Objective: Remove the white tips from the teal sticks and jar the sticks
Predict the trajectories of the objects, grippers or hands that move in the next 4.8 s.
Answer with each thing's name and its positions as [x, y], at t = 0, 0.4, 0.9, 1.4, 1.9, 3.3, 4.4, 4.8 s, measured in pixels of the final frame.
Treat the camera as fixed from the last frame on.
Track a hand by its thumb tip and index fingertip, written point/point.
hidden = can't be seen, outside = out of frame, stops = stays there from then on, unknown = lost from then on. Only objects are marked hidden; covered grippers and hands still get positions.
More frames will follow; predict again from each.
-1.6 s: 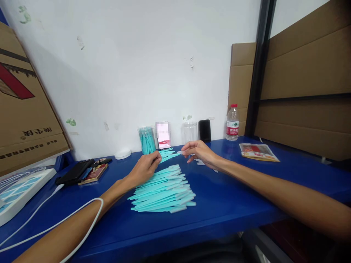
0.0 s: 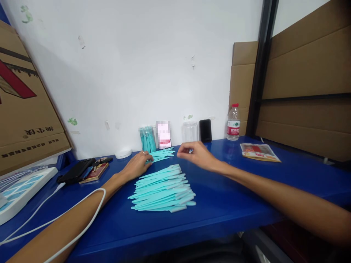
teal stick: hidden [155, 156] [150, 152] [152, 147] [164, 155] [167, 162] [165, 155] [165, 157]
translucent white tip: hidden hidden [200, 158] [193, 153] [184, 150] [177, 159] [177, 152] [177, 155]
left hand: [152, 163]/[154, 163] [151, 160]/[151, 164] [149, 151]/[152, 150] [153, 149]/[154, 154] [163, 158]/[162, 161] [167, 164]/[167, 169] [163, 158]/[162, 157] [163, 159]/[162, 160]
right hand: [179, 155]/[179, 158] [202, 155]/[201, 157] [203, 163]/[204, 161] [197, 162]/[197, 161] [186, 151]/[185, 150] [178, 156]/[182, 158] [181, 152]/[181, 152] [181, 157]/[182, 156]

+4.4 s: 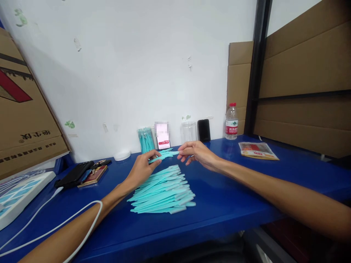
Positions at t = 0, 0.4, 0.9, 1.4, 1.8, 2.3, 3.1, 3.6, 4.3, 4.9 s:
teal stick: [163, 156] [164, 159] [164, 159] [164, 160] [163, 167] [164, 169] hidden hidden hidden hidden
translucent white tip: [176, 153] [176, 156] [175, 157] [175, 159] [173, 164] [174, 167] hidden hidden hidden hidden
left hand: [162, 159]/[161, 158] [161, 160]/[161, 162] [159, 159]/[161, 161] [159, 160]/[161, 162] [157, 165]/[158, 170] [155, 164]/[158, 168] [148, 162]/[152, 161] [149, 162]/[149, 163] [151, 162]/[149, 164] [149, 157]/[148, 162]
right hand: [180, 153]/[179, 153] [179, 157]/[180, 156] [179, 158]/[181, 158] [179, 160]/[181, 159] [177, 164]/[178, 164] [177, 162]/[178, 163] [201, 145]/[203, 146] [196, 159]/[192, 154] [202, 159]/[193, 159] [201, 156]/[194, 159]

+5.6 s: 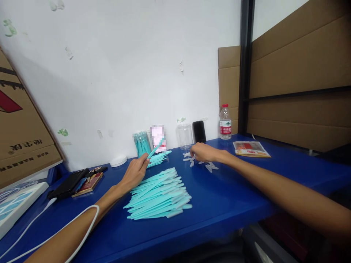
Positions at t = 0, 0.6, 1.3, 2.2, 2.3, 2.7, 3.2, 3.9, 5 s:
teal stick: [158, 156] [163, 155] [164, 156] [163, 163] [163, 163] [167, 164] [165, 169] hidden hidden
translucent white tip: [191, 156] [181, 151] [177, 151] [172, 159] [172, 160] [177, 161] [175, 165] hidden hidden
teal stick: [154, 151] [159, 148] [160, 149] [166, 152] [166, 152] [147, 143] [159, 155] [161, 156] [154, 151]
translucent white tip: hidden hidden hidden hidden hidden hidden hidden [186, 156] [179, 153]
left hand: [150, 159]/[146, 165] [153, 160]/[148, 167] [153, 161]/[148, 168] [157, 164]/[153, 171] [157, 164]/[153, 171] [146, 153]/[148, 160] [154, 162]/[154, 169] [156, 164]/[157, 171] [150, 158]/[150, 165]
right hand: [199, 156]/[193, 158] [181, 151]/[182, 150] [179, 151]/[178, 152] [174, 158]/[174, 159] [174, 158]/[174, 160] [180, 159]/[178, 160] [184, 153]/[180, 154] [190, 160]/[189, 162] [180, 150]/[182, 152]

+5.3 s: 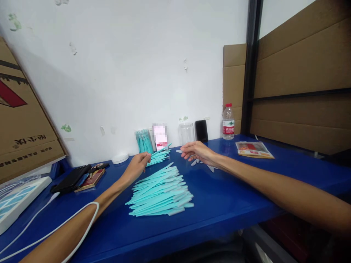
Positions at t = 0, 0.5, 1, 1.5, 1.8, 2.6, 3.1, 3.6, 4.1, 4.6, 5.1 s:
teal stick: [159, 153] [162, 155] [164, 156] [166, 159] [167, 158] [160, 165] [162, 169] hidden hidden hidden hidden
translucent white tip: [179, 151] [180, 148] [180, 150] [176, 157] [177, 156] [170, 161] [171, 164] hidden hidden hidden hidden
left hand: [152, 155]/[149, 163] [156, 158]/[152, 164] [157, 159]/[153, 164] [159, 161]/[156, 167] [159, 162]/[157, 168] [153, 167]/[157, 164] [155, 168]/[159, 171] [165, 164]/[168, 166] [153, 165]/[154, 160] [147, 164]/[149, 164] [145, 157]/[146, 159]
right hand: [182, 150]/[182, 152] [182, 149]/[182, 151] [181, 150]/[182, 153] [180, 157]/[179, 157] [181, 155]/[182, 156] [186, 151]/[182, 152] [185, 152]/[181, 153] [184, 154]/[181, 155] [185, 153]/[181, 155] [185, 152]/[181, 154] [196, 163]/[193, 163]

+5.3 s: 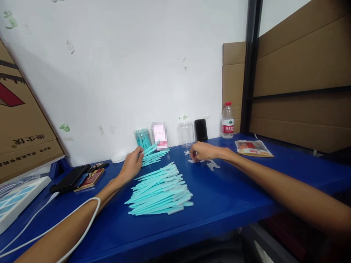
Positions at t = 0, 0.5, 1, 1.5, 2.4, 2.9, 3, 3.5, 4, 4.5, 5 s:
teal stick: [149, 150] [157, 149] [161, 151] [163, 152] [167, 153] [167, 156] [167, 156] [166, 154] [161, 165] [161, 169] hidden
translucent white tip: [191, 161] [179, 151] [178, 150] [177, 148] [176, 147] [176, 152] [176, 152] [176, 150] [174, 157] [171, 164] hidden
teal stick: [150, 152] [158, 150] [161, 153] [161, 154] [163, 155] [161, 156] [161, 156] [158, 153] [148, 149] [150, 149] [151, 151]
teal stick: [152, 157] [161, 159] [163, 163] [164, 167] [164, 167] hidden hidden hidden hidden hidden hidden
left hand: [144, 153]/[145, 156] [153, 156]/[153, 157] [155, 158]/[155, 161] [155, 160]/[155, 162] [157, 161]/[158, 163] [156, 164]/[156, 165] [156, 164]/[156, 165] [154, 157]/[155, 148] [141, 146]/[146, 154] [145, 147]/[149, 156] [148, 152]/[144, 161]
right hand: [197, 161]/[195, 162] [183, 151]/[184, 151] [180, 149]/[180, 151] [182, 148]/[180, 147] [182, 146]/[179, 145] [181, 150]/[181, 151] [181, 151]/[182, 151] [179, 149]/[181, 151] [177, 155]/[179, 156] [179, 149]/[178, 154] [192, 149]/[191, 149]

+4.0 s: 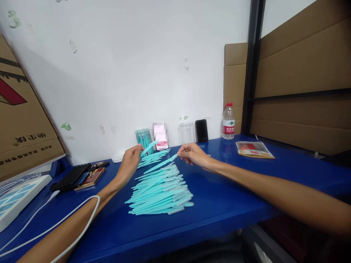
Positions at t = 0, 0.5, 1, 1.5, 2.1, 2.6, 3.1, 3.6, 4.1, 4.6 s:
translucent white tip: [174, 157] [172, 164] hidden hidden hidden hidden hidden hidden hidden hidden
teal stick: [149, 148] [150, 149] [152, 150] [158, 155] [159, 155] [159, 155] [156, 157] stops
translucent white tip: hidden hidden hidden [188, 153] [188, 152] [186, 153] [176, 161] [178, 161] stops
left hand: [142, 145]/[146, 154] [146, 147]/[149, 156] [149, 152]/[144, 161] [154, 157]/[152, 165] [156, 156]/[153, 165] [155, 155]/[154, 164] [149, 159]/[145, 167] [149, 158]/[146, 166] [152, 158]/[148, 167] [147, 160]/[143, 166]
right hand: [178, 155]/[180, 156] [180, 149]/[179, 154] [193, 150]/[192, 149] [193, 154]/[191, 156] [195, 157]/[193, 158] [190, 156]/[189, 157] [179, 161]/[179, 161] stops

